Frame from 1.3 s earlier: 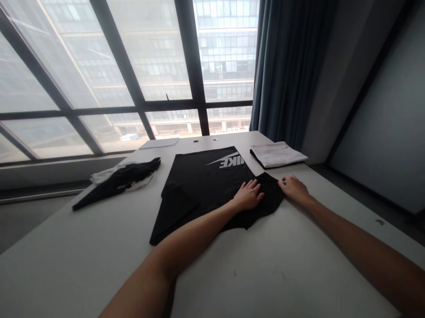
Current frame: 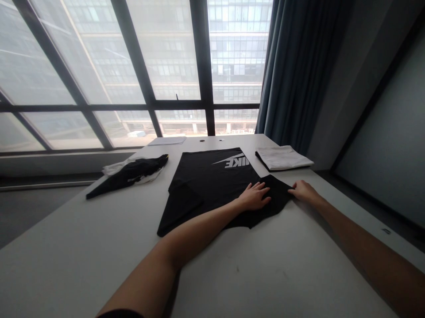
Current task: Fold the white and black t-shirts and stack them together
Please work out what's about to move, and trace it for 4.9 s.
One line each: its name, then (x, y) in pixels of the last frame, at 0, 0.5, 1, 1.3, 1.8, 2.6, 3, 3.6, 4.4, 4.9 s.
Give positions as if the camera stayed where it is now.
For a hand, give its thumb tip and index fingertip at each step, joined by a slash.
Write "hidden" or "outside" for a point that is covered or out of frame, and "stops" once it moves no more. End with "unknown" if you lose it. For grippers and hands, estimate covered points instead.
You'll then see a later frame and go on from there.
left hand: (272, 199)/(271, 189) (269, 193)/(269, 186) (260, 177)/(264, 172) (263, 183)/(267, 184) (254, 179)/(257, 172) (240, 186)/(248, 181) (240, 189)/(245, 184) (241, 186)/(249, 178) (269, 211)/(272, 215) (269, 203)/(269, 188)
right hand: (289, 191)/(292, 192) (287, 181)/(289, 180) (265, 189)/(260, 186) (273, 184)/(266, 185) (276, 183)/(270, 183) (266, 205)/(252, 188) (260, 198)/(253, 192) (257, 177)/(253, 175) (259, 176)/(255, 173) (259, 175)/(258, 174)

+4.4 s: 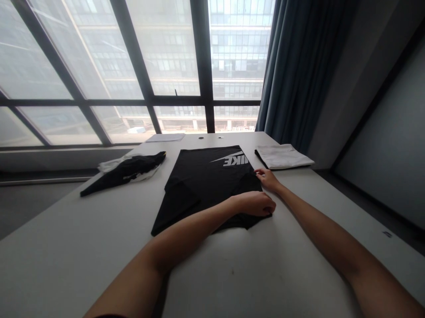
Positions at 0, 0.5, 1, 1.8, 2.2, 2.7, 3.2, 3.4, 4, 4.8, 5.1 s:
left hand: (267, 212)/(270, 217) (267, 203)/(268, 188) (257, 186)/(258, 179) (260, 192)/(257, 181) (255, 187)/(250, 177) (249, 186)/(250, 177) (278, 227)/(271, 207) (280, 232)/(273, 211) (288, 241)/(279, 218) (256, 205)/(259, 198) (268, 214)/(276, 210)
right hand: (257, 175)/(253, 172) (258, 174)/(257, 173) (257, 175)/(256, 176) (255, 176)/(257, 176) (256, 175)/(258, 175) (250, 185)/(246, 175) (250, 183)/(246, 175) (249, 183)/(246, 176) (250, 183)/(247, 175) (252, 179)/(247, 174) (252, 180)/(247, 175)

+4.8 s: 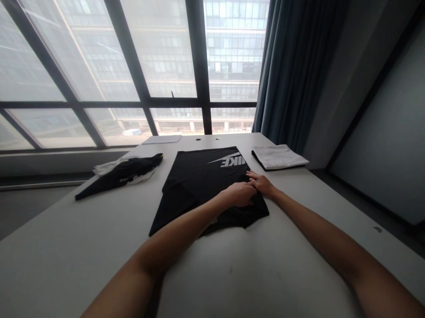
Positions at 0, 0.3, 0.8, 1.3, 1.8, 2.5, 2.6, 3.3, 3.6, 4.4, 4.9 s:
left hand: (253, 204)/(256, 198) (265, 213)/(272, 209) (269, 212)/(272, 212) (269, 202)/(264, 199) (261, 197)/(260, 193) (258, 197)/(245, 183) (258, 197)/(245, 183) (271, 205)/(271, 197) (280, 226)/(279, 210) (283, 240)/(286, 218) (251, 183)/(251, 185)

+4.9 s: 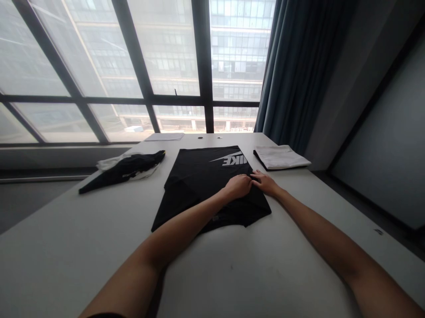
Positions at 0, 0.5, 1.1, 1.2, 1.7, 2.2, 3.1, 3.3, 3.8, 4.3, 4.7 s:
left hand: (252, 181)/(252, 184) (253, 191)/(252, 180) stops

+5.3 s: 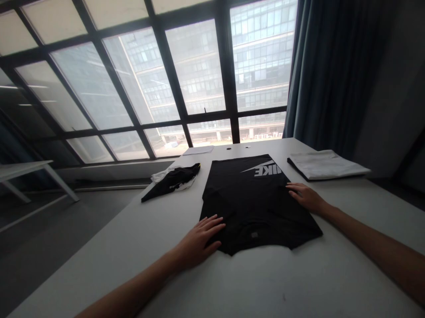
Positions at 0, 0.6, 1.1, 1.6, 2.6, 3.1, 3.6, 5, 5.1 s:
black Nike t-shirt: (249, 196) (249, 196) (249, 196) (250, 197) (250, 197) (250, 200) (249, 200) (246, 186) (246, 186)
left hand: (219, 242)/(227, 224) (222, 254)/(233, 240) (225, 246)/(228, 248) (224, 240)/(225, 233) (219, 237)/(228, 231) (216, 242)/(228, 236) unknown
right hand: (290, 192)/(285, 187) (288, 192)/(281, 189) (277, 221)/(267, 219) (301, 246)/(285, 229) (300, 228)/(292, 226) (306, 234)/(296, 234) (306, 225)/(306, 229) (270, 178)/(272, 180) (271, 179)/(272, 180)

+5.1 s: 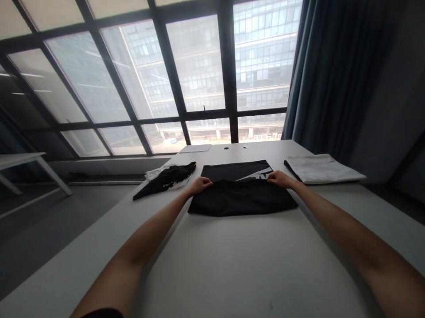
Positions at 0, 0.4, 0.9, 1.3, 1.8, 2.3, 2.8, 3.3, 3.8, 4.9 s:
left hand: (214, 184)/(212, 186) (205, 185)/(200, 190) (205, 190)/(205, 187) (199, 191)/(197, 187) (197, 208)/(195, 194) (193, 216)/(194, 201) (193, 215)/(196, 208) (196, 213)/(197, 204) (199, 209)/(197, 193) (239, 200)/(239, 191)
right hand: (266, 182)/(267, 183) (273, 181)/(281, 186) (273, 181)/(275, 180) (280, 181)/(282, 181) (290, 198)/(289, 191) (292, 202)/(291, 192) (294, 202)/(292, 196) (292, 201)/(290, 196) (292, 200)/(290, 194) (244, 197)/(240, 188)

